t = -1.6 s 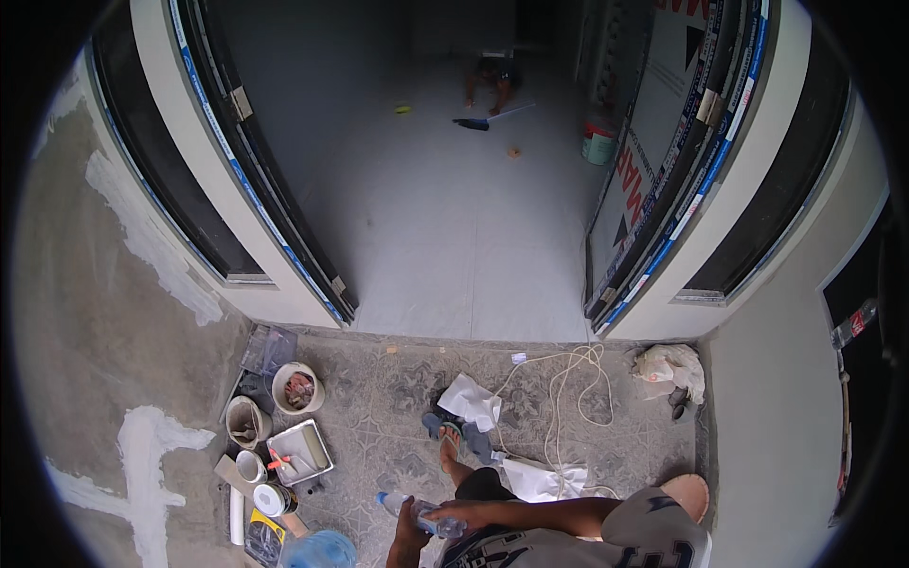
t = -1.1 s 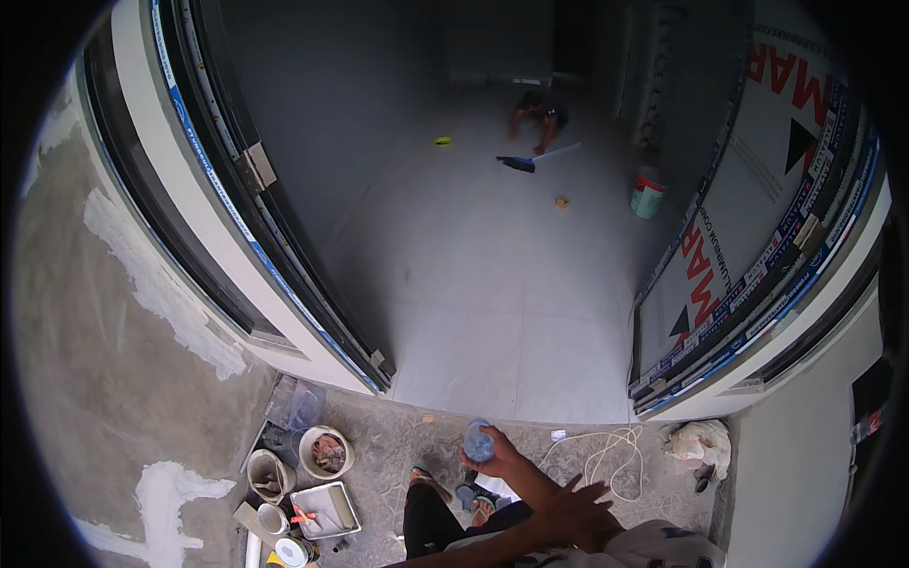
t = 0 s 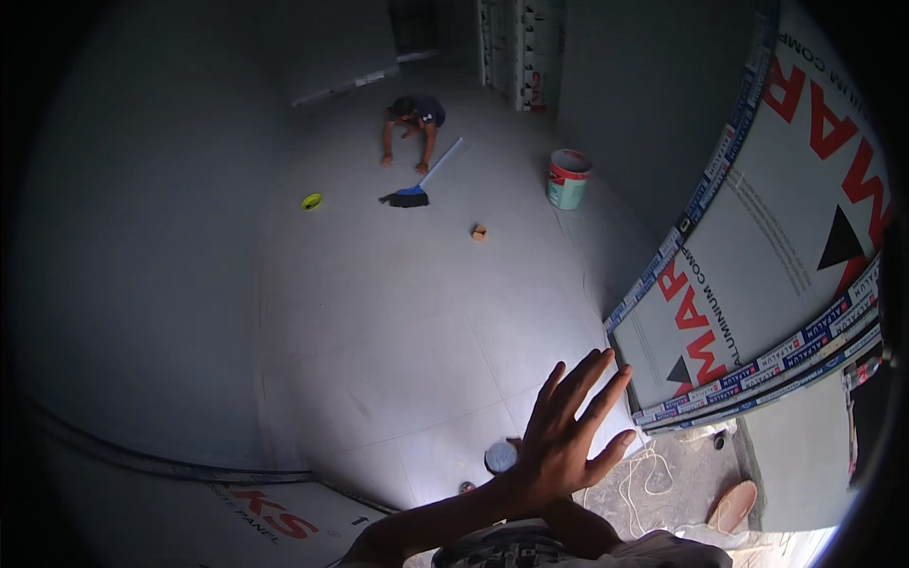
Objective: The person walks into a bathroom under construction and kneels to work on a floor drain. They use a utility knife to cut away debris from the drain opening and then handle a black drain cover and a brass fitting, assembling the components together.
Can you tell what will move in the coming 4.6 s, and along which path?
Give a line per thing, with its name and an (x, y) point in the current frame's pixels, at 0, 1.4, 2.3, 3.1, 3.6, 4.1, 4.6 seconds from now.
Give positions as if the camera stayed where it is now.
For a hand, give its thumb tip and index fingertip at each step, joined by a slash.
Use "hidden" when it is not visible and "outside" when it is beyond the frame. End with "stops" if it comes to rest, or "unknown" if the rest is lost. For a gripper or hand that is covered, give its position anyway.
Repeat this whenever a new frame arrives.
clear plastic water bottle with blue cap: (501, 457) (526, 97) (507, 109) (502, 92) (535, 43) (545, 54) (577, 35)
left hand: (617, 445)/(617, 391) (575, 177)/(579, 175) (554, 62)/(557, 51) (525, 68)/(534, 64) (536, 62)/(547, 56) (538, 57)/(546, 55) (543, 67)/(545, 71)
right hand: (509, 426)/(489, 432) (518, 126)/(510, 130) (506, 102)/(503, 109) (505, 88)/(499, 93) (522, 49)/(524, 51) (549, 54)/(542, 52) (576, 36)/(573, 35)

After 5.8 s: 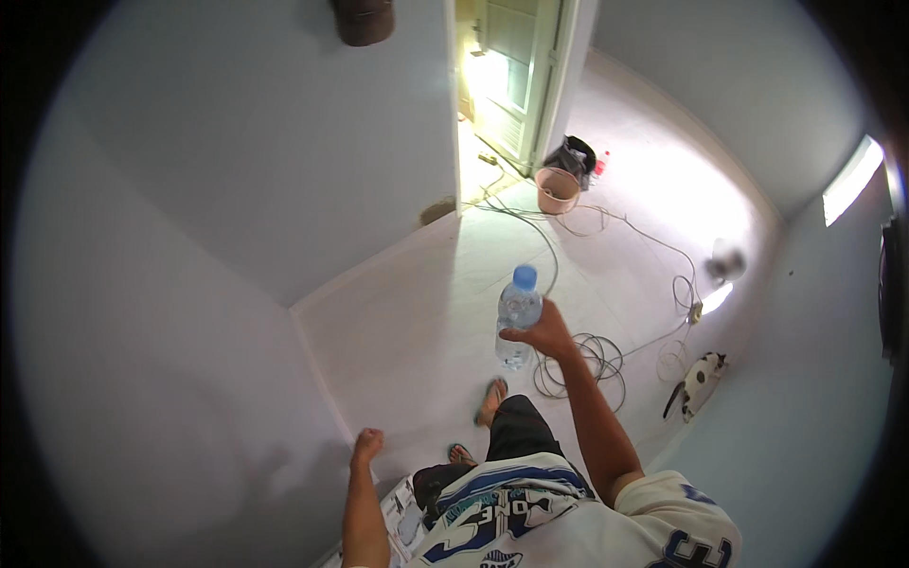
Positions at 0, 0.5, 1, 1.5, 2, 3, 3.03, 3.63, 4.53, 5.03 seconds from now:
clear plastic water bottle with blue cap: (517, 317) (566, 317) (565, 195) (584, 163) (542, 122) (432, 62) (431, 60) (409, 29) (382, 38) (388, 40)
left hand: (381, 432)/(379, 436) (399, 359)/(397, 368) (433, 220)/(427, 229) (489, 152)/(485, 155) (493, 116)/(488, 121) (387, 116)/(387, 121) (391, 120)/(391, 125) (406, 102)/(406, 107) (393, 84)/(392, 89) (413, 85)/(414, 89)
right hand: (506, 334)/(514, 302) (567, 333)/(581, 318) (557, 202)/(574, 190) (577, 164)/(593, 159) (538, 125)/(542, 117) (429, 63)/(437, 55) (428, 62)/(436, 55) (406, 31)/(413, 24) (377, 37)/(384, 31) (388, 41)/(384, 37)

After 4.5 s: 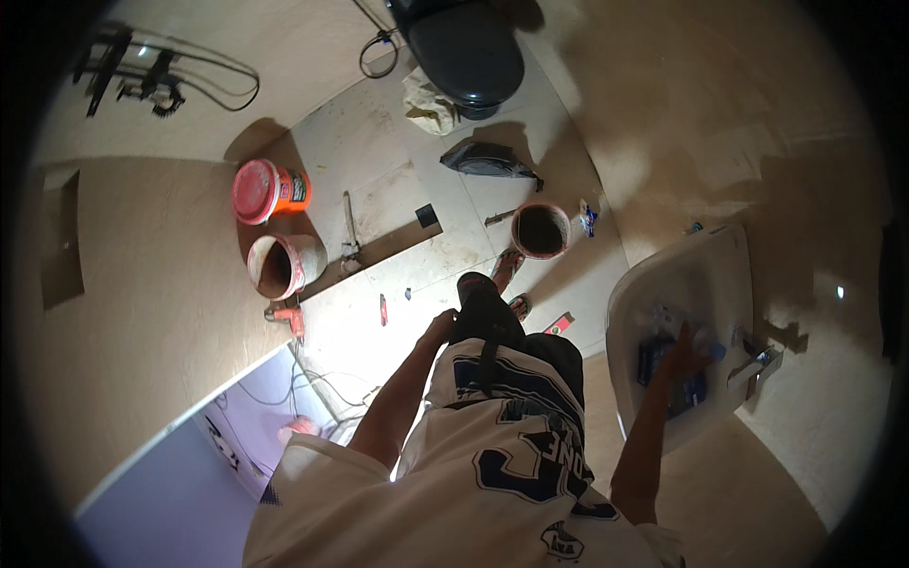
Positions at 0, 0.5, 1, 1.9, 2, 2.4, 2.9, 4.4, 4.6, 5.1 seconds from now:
left hand: (461, 324)/(459, 317) (450, 365)/(451, 361) (438, 391)/(438, 391) (369, 356)/(370, 356) (373, 338)/(374, 336) (426, 241)/(425, 244) (427, 222)/(423, 218) (434, 210)/(433, 202) stops
right hand: (685, 321)/(712, 346) (684, 335)/(703, 330) (692, 348)/(701, 331) (571, 304)/(583, 290) (496, 285)/(504, 269) (456, 218)/(464, 202) (423, 167)/(417, 149) (453, 166)/(440, 152) stops

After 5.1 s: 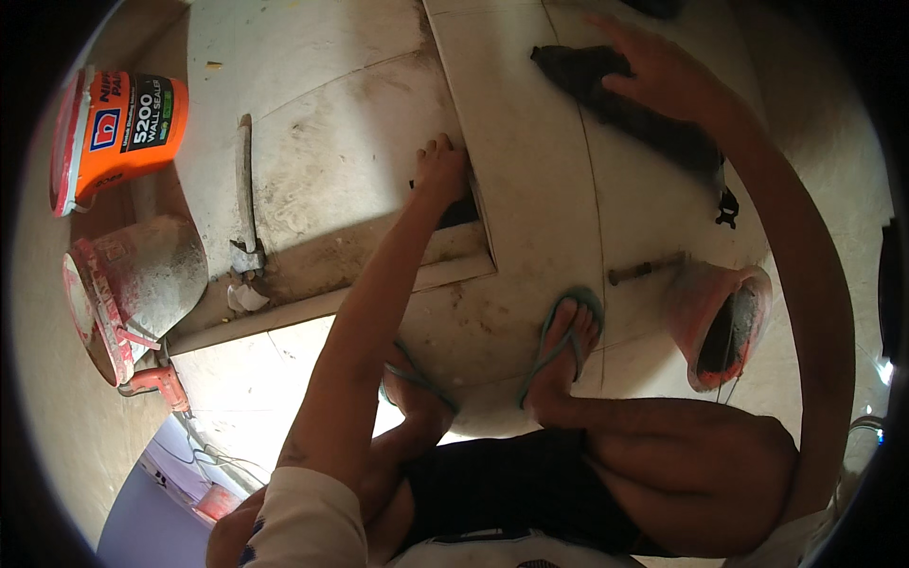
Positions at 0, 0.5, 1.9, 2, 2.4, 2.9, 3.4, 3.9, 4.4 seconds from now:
red utility knife: (317, 411) (317, 411) (317, 411) (317, 411) (317, 411) (307, 414) (314, 327) (366, 213) (382, 213)
left hand: (456, 172)/(459, 159) (449, 210)/(433, 192) (474, 217)/(450, 207) (468, 215)/(452, 206) (282, 351)/(274, 338) (321, 379)/(305, 367) (310, 329)/(289, 323) (364, 213)/(347, 223) (377, 213)/(361, 221)
right hand: (613, 78)/(590, 16) (618, 84)/(608, 26) (642, 120)/(609, 69) (642, 121)/(608, 69) (617, 109)/(593, 58) (595, 116)/(567, 58) (612, 124)/(593, 63) (632, 126)/(621, 67) (637, 134)/(626, 78)

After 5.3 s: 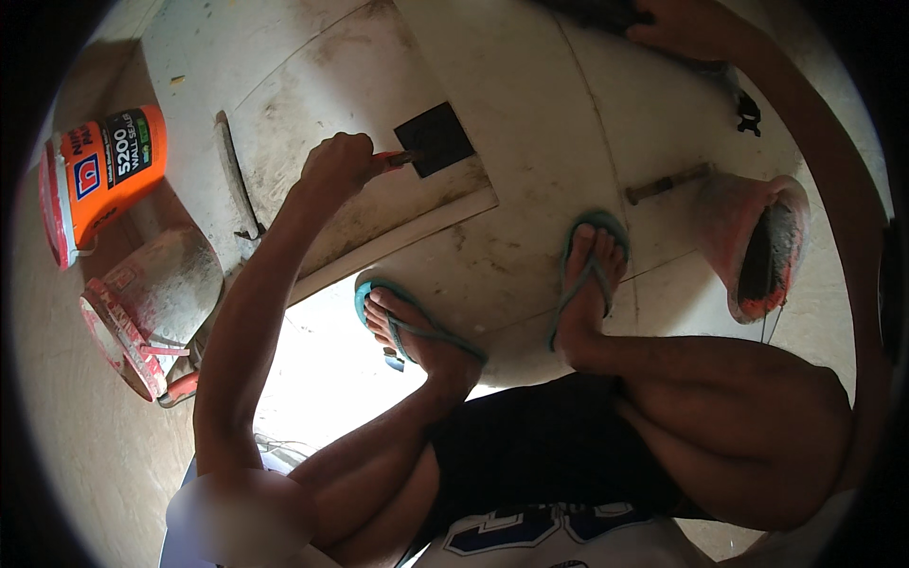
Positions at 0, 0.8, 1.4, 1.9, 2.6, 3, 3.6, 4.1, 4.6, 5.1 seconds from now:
red utility knife: (384, 162) (363, 161) (366, 173) (324, 174) (313, 183) (321, 186) (323, 187) (320, 194) (373, 191) (375, 175)
black square drain cover: (435, 139) (433, 139) (433, 137) (378, 118) (359, 120) (371, 125) (368, 127) (364, 132) (429, 149) (432, 142)
left hand: (389, 162)/(359, 166) (369, 159)/(353, 170) (372, 177)/(362, 183) (321, 179)/(319, 190) (308, 189)/(310, 199) (321, 193)/(323, 199) (323, 197)/(322, 202) (322, 203)/(319, 209) (373, 203)/(364, 207) (376, 191)/(366, 188)
right hand: (637, 36)/outside (646, 43)/outside (661, 52)/(627, 1) (660, 51)/outside (650, 44)/outside (653, 49)/outside (649, 44)/outside (656, 39)/outside (659, 45)/outside (677, 70)/(648, 11)

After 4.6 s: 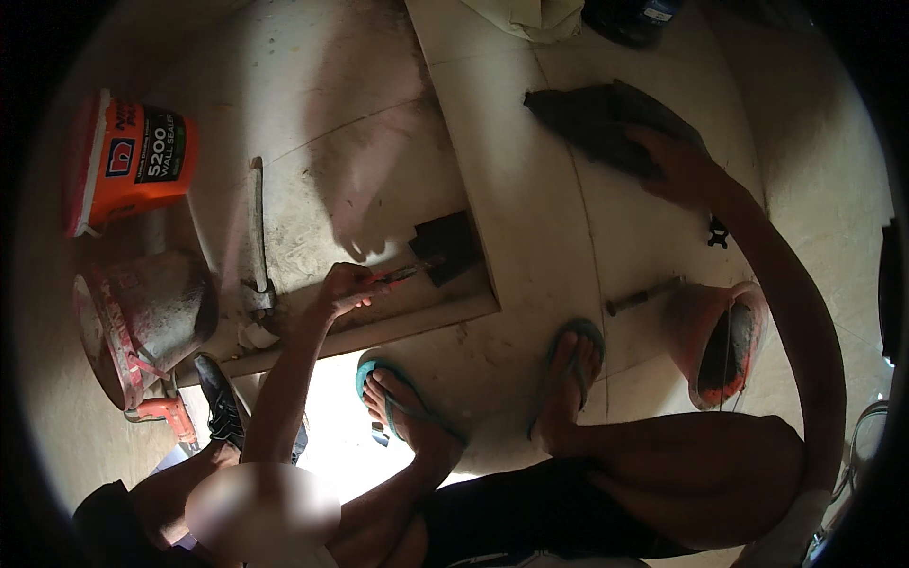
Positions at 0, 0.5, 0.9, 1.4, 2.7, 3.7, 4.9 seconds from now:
red utility knife: (388, 278) (390, 264) (388, 257) (382, 256) (313, 434) (311, 441) (315, 444)
left hand: (385, 289)/(374, 291) (389, 279)/(378, 274) (389, 272)/(370, 269) (384, 263)/(365, 268) (329, 458)/(336, 456) (326, 455)/(333, 453) (369, 320)/(366, 320)
right hand: (649, 182)/(632, 130) (660, 203)/(645, 151) (662, 208)/(645, 157) (660, 201)/(643, 153) (549, 283)/(523, 247) (427, 268)/(447, 224) (440, 262)/(440, 244)

